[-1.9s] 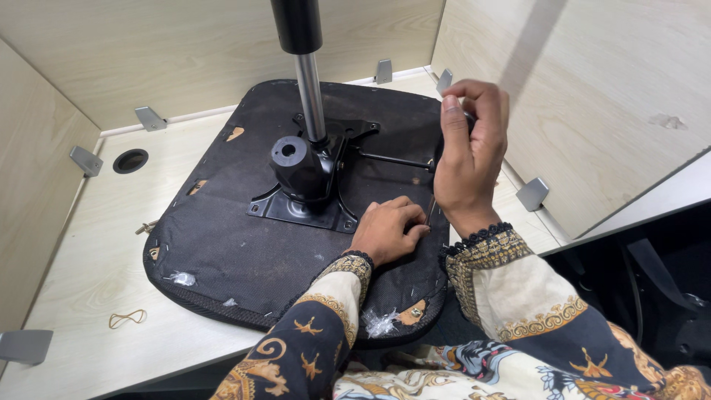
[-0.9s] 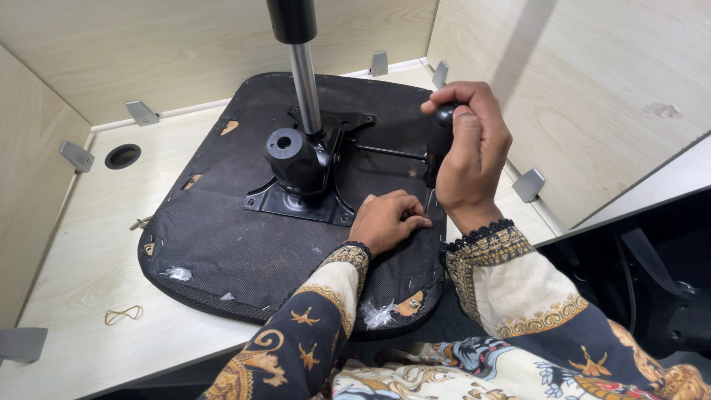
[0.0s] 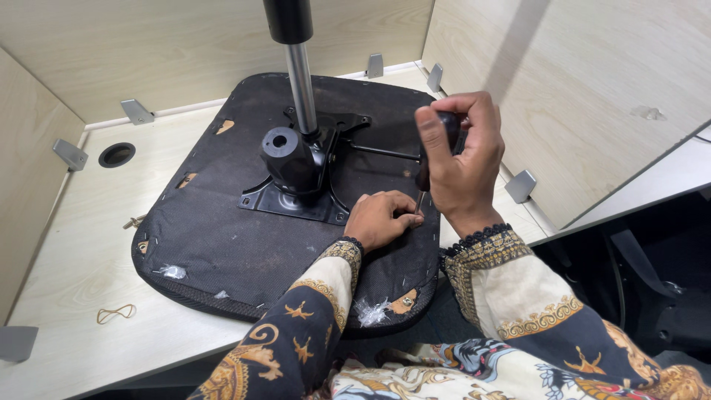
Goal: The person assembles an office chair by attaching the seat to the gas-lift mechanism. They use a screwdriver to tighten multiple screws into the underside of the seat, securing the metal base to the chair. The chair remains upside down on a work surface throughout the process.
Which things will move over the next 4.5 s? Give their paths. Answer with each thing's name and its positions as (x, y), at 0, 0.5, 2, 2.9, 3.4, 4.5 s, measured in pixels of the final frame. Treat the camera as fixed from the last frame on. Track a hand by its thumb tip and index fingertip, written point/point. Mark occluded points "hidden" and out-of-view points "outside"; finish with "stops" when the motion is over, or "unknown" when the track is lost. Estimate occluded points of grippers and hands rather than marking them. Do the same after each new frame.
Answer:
black-handled screwdriver: (429, 159) (444, 154) (416, 233) (418, 236) (414, 243) (417, 245)
right hand: (423, 115)/(439, 114) (415, 142)/(435, 139) (419, 221)/(414, 208) (422, 200)/(434, 191) (422, 197)/(429, 194) (423, 197)/(426, 202)

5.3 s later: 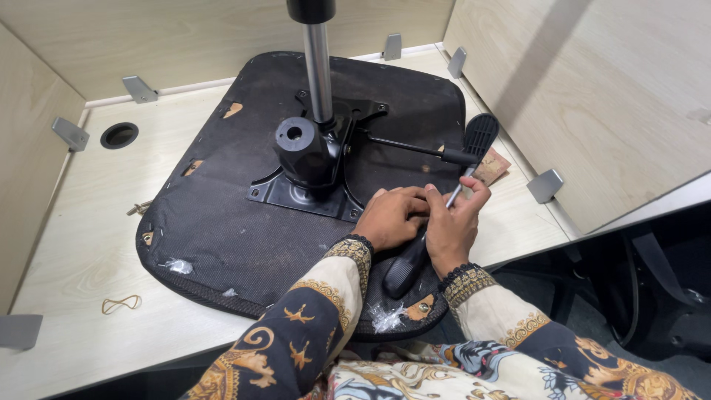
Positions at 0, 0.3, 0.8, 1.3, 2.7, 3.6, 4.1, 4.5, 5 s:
right hand: (430, 187)/(459, 180) (445, 191)/(465, 182) (436, 194)/(459, 181) (433, 194)/(462, 180) (435, 196)/(436, 192) (438, 197)/(437, 196) (442, 198)/(464, 185) stops

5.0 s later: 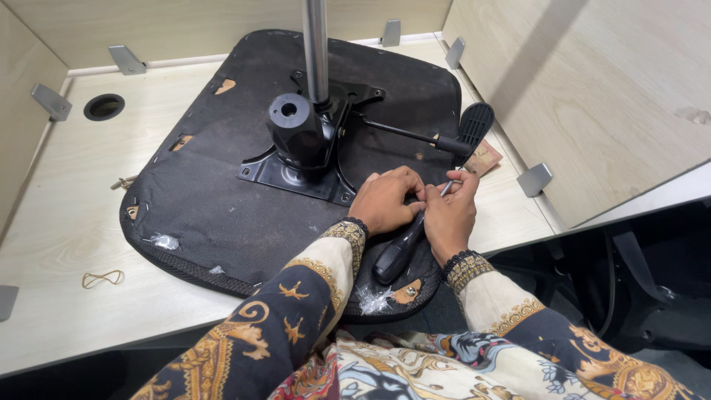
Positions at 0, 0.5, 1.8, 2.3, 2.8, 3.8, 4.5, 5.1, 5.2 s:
left hand: (423, 208)/(418, 199) (422, 208)/(419, 196) (422, 209)/(423, 199) (419, 210)/(427, 197) (421, 209)/(430, 204) (422, 211)/(432, 193) (423, 210)/(421, 201) (419, 210)/(417, 200) (422, 208)/(427, 192)
right hand: (430, 187)/(449, 175) (431, 185)/(446, 173) (430, 181)/(432, 181) (429, 182)/(430, 185) (429, 182)/(431, 184) (433, 183)/(452, 175) (435, 185)/(455, 174) (432, 184)/(449, 174) (433, 184)/(449, 174)

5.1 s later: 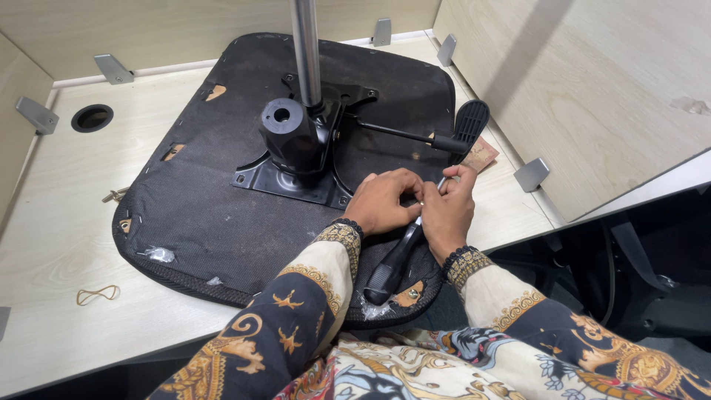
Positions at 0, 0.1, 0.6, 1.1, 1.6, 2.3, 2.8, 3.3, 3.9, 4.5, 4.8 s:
left hand: (416, 210)/(415, 200) (420, 208)/(424, 192) (422, 212)/(427, 191) (422, 211)/(420, 190) (421, 209)/(422, 200) (418, 209)/(420, 202) (422, 210)/(425, 200) (418, 211)/(421, 201) (417, 211)/(421, 201) (418, 207)/(416, 200) (419, 209)/(426, 192)

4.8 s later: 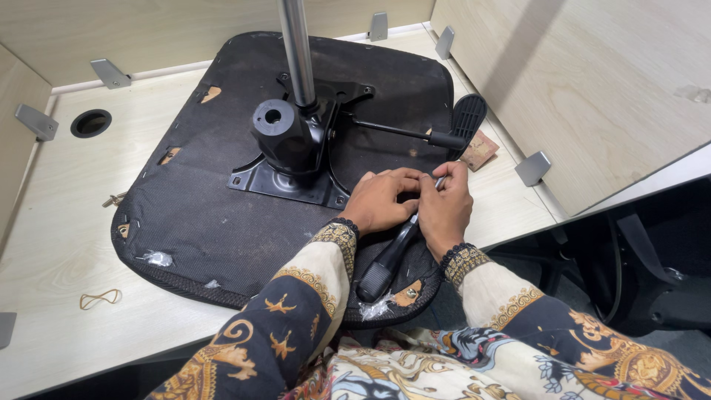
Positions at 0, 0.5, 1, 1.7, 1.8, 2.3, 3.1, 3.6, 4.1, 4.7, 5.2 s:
left hand: (419, 206)/(426, 188) (421, 208)/(427, 188) (421, 207)/(429, 190) (418, 207)/(412, 198) (422, 206)/(424, 188) (422, 201)/(427, 190) (425, 203)/(416, 196) (422, 204)/(420, 193) (425, 201)/(428, 193) (430, 207)/(426, 197) (431, 206)/(427, 200)
right hand: (425, 176)/(435, 176) (426, 176)/(433, 178) (427, 175)/(436, 176) (427, 177)/(435, 180) (427, 177)/(435, 179) (427, 174)/(435, 177) (427, 174)/(436, 178) (429, 175)/(437, 179) (431, 176)/(440, 179) (449, 167)/(448, 178) (467, 163)/(460, 170)

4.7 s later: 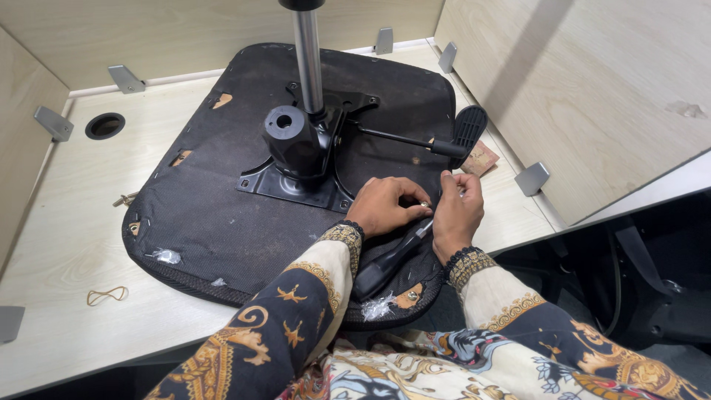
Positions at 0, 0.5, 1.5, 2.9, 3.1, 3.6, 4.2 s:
right hand: (446, 175)/(445, 186) (463, 171)/(456, 179) (454, 173)/(446, 183) stops

